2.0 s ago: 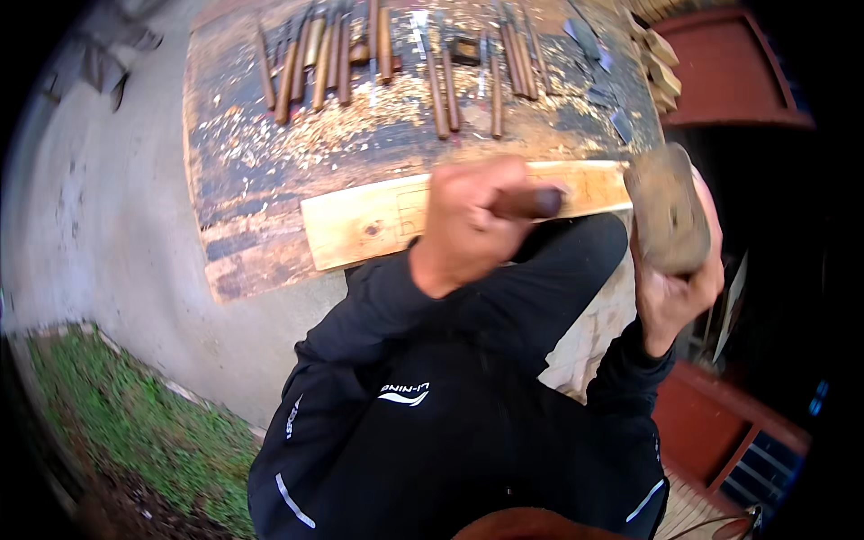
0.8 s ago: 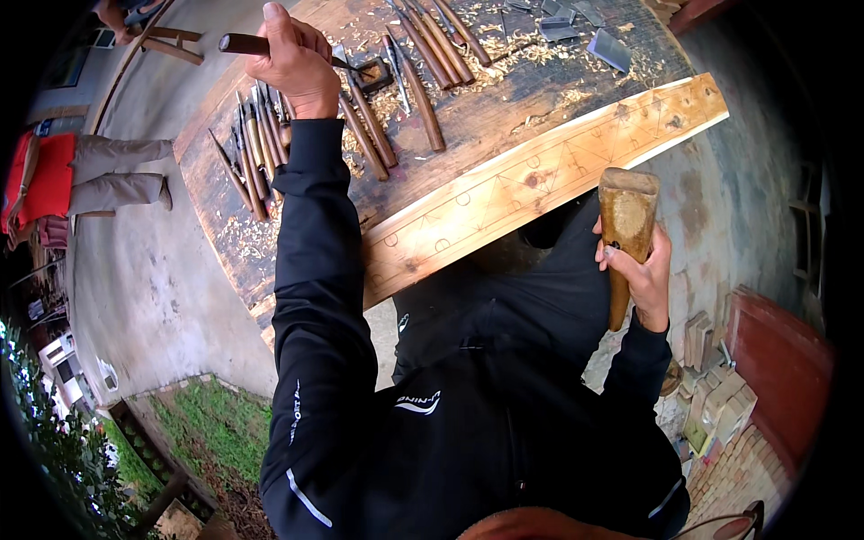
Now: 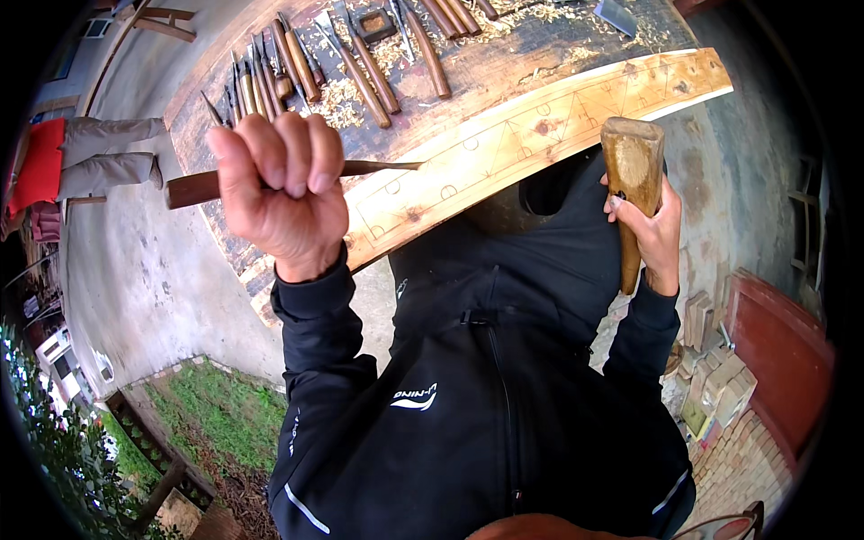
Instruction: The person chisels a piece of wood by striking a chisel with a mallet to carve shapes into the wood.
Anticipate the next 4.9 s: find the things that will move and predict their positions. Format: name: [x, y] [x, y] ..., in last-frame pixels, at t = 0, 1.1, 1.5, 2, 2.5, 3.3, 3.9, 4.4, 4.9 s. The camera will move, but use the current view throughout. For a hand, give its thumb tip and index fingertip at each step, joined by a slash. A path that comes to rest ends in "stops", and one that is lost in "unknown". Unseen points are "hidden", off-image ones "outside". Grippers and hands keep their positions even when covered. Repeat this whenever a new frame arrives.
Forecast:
chisel with dark wooden handle: [290, 175] [328, 146] [331, 144] [339, 132] [366, 112] [384, 127] [380, 126] [404, 123] [413, 125]
wooden mallet: [633, 189] [633, 187] [633, 187] [634, 188] [628, 175] [390, 18] [310, 0] [263, 12] [333, 12]
left hand: [196, 144]/[268, 183] [289, 76]/[311, 149] [292, 72]/[310, 144] [322, 58]/[332, 128] [393, 38]/[388, 114] [415, 57]/[410, 112] [409, 64]/[406, 127] [447, 75]/[421, 133] [474, 86]/[447, 147]
right hand: [617, 195]/[618, 168] [614, 197]/[618, 170] [615, 198]/[618, 171] [616, 196]/[619, 171] [611, 189]/[618, 150] outside unknown

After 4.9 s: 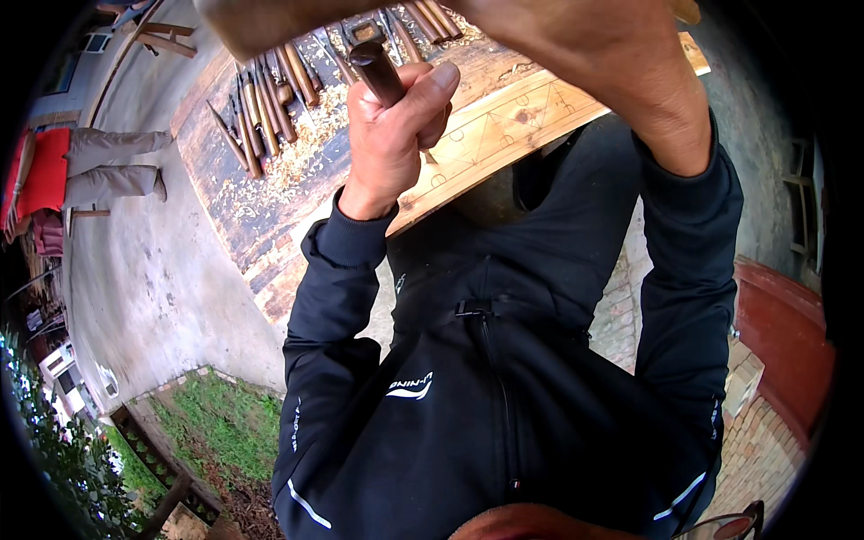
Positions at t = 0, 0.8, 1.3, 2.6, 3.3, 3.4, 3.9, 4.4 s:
chisel with dark wooden handle: [398, 108] [416, 103] [440, 107] [455, 106] [434, 93] [426, 101] [426, 101] [416, 94]
wooden mallet: [331, 11] outside hidden outside outside outside outside outside
left hand: [448, 72]/[429, 126] [476, 90]/[429, 135] [517, 108]/[476, 127] [522, 95]/[501, 124] [494, 68]/[456, 118] [493, 76]/[456, 122] [484, 64]/[445, 124] [473, 62]/[440, 112]

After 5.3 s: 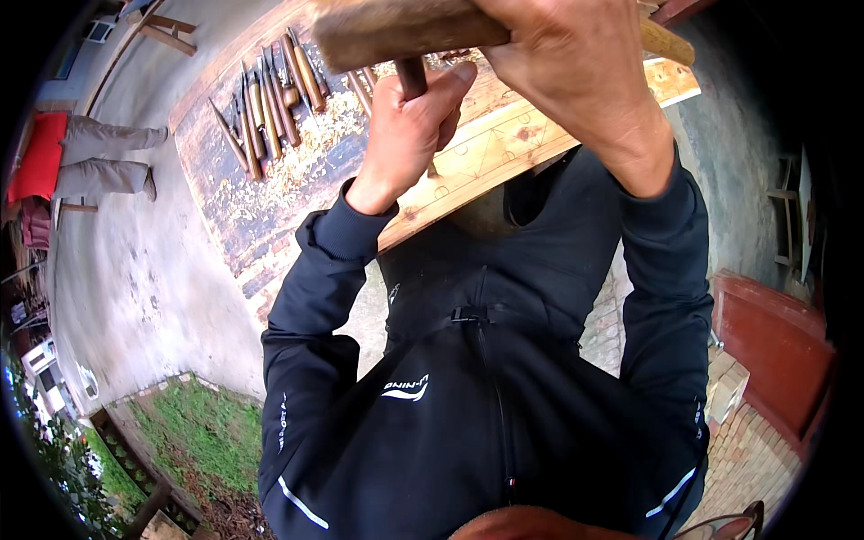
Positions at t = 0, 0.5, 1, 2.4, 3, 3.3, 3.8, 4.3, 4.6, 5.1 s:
chisel with dark wooden handle: [417, 105] [414, 100] [408, 106] [387, 127] [383, 152] [376, 145] [368, 154] [360, 162] [356, 167] [358, 171]
wooden mallet: [466, 24] [529, 27] [596, 38] [381, 52] [376, 91] [349, 94] [363, 104] [335, 147] [309, 102] hidden
left hand: [465, 73]/[438, 120] [467, 73]/[429, 120] [456, 74]/[416, 121] [419, 90]/[404, 140] [415, 128]/[395, 167] [391, 104]/[392, 131] [365, 132]/[370, 115] [365, 136]/[373, 113] [355, 124]/[366, 135] [353, 131]/[361, 130]

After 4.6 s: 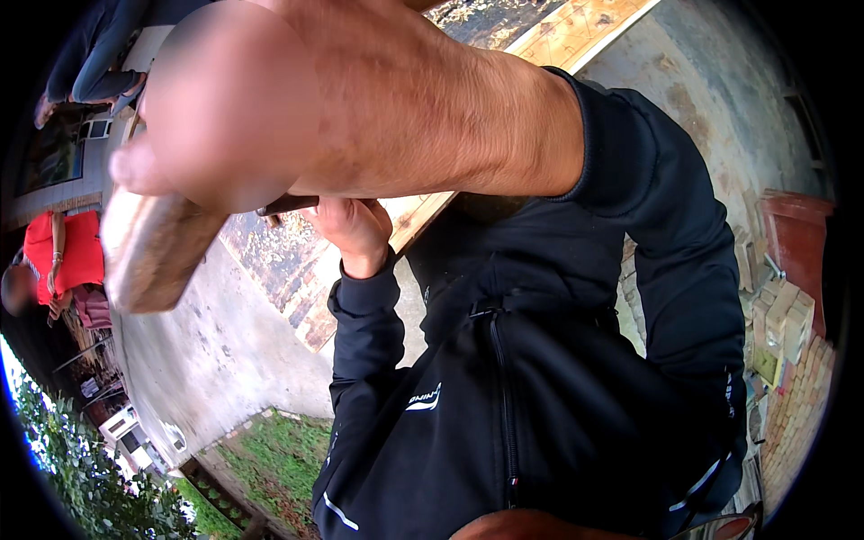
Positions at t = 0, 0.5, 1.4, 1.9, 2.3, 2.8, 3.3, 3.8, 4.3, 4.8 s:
chisel with dark wooden handle: [331, 200] [331, 203] [332, 210] [314, 219] [296, 227] [292, 193] [317, 203] [334, 218] [359, 251] [361, 253]
wooden mallet: [182, 223] [83, 168] [207, 222] [185, 269] [387, 47] [592, 92] [583, 93] stops
left hand: [318, 166]/[329, 171] [314, 173]/[321, 169] [316, 173]/[333, 168] [326, 186]/[323, 170] [242, 209]/[292, 219] [241, 172]/[292, 196] [277, 179]/[324, 207] [297, 214]/[340, 232] [345, 275]/[376, 263] [344, 278]/[378, 266]
right hand: [212, 130]/[183, 98] [193, 144]/[182, 120] [218, 170]/[205, 150] [249, 182]/[205, 189] [405, 64]/outside [572, 93]/[566, 69] [569, 100]/[561, 72] stops

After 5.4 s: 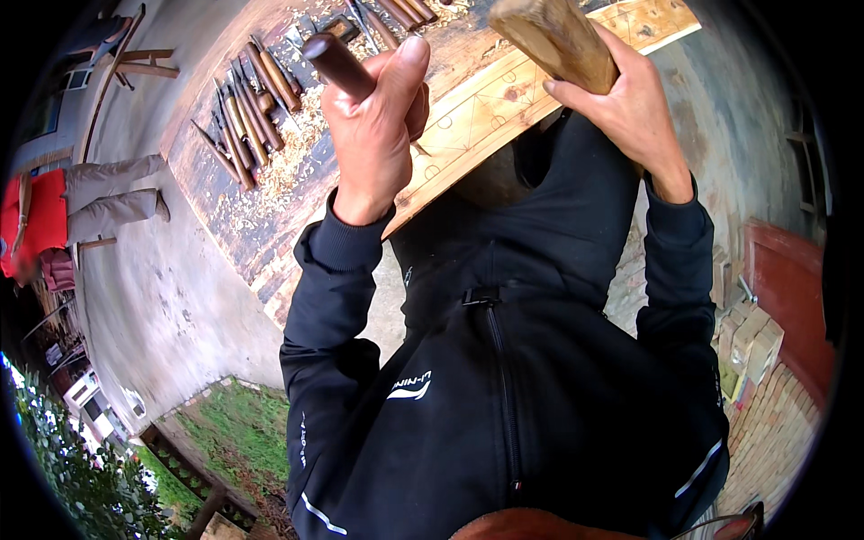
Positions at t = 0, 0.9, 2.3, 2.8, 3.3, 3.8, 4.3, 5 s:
chisel with dark wooden handle: [374, 97] [411, 102] [312, 136] [319, 143] [320, 138] [375, 83] [334, 130] [365, 131]
wooden mallet: [567, 47] outside [636, 95] [635, 94] [635, 93] [633, 93] [631, 91] [607, 84]
left hand: [410, 46]/[398, 108] [486, 75]/[465, 118] [274, 87]/[319, 132] [277, 93]/[317, 140] [294, 83]/[327, 136] [391, 22]/[395, 84] [291, 79]/[331, 132] [347, 74]/[377, 125]

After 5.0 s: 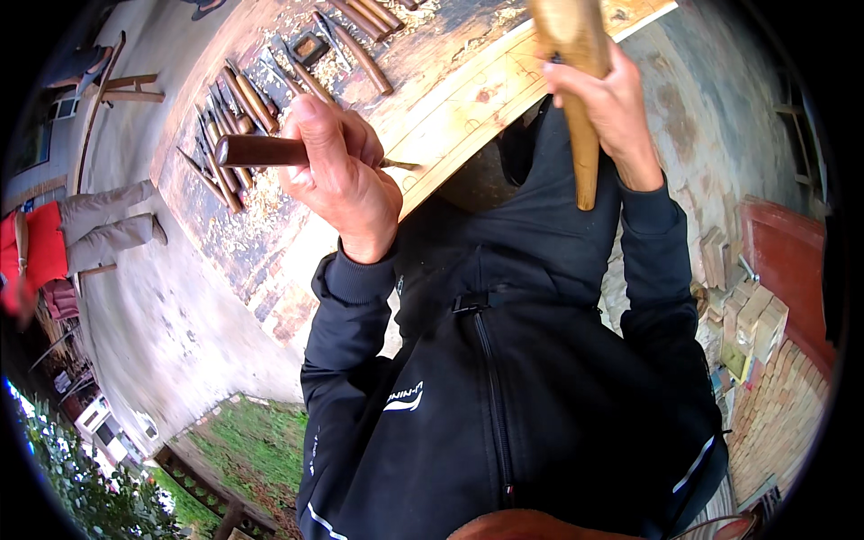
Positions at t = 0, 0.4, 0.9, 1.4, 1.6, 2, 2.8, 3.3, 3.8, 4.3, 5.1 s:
chisel with dark wooden handle: [327, 155] [331, 178] [353, 173] [348, 162] [346, 167] [361, 160] [364, 144] [383, 143] [391, 147] [474, 148] [257, 138]
wooden mallet: [578, 74] outside [280, 193] [270, 157] [213, 109] [293, 131] [301, 111] [306, 98] [401, 62] hidden [683, 88]
left hand: [301, 102]/[340, 146] [308, 117]/[338, 168] [336, 114]/[353, 150] [338, 105]/[358, 145] [337, 109]/[357, 154] [373, 96]/[377, 148] [389, 107]/[380, 154] [419, 99]/[412, 149] [430, 102]/[417, 151] [539, 143]/[528, 144] [268, 94]/[305, 140]

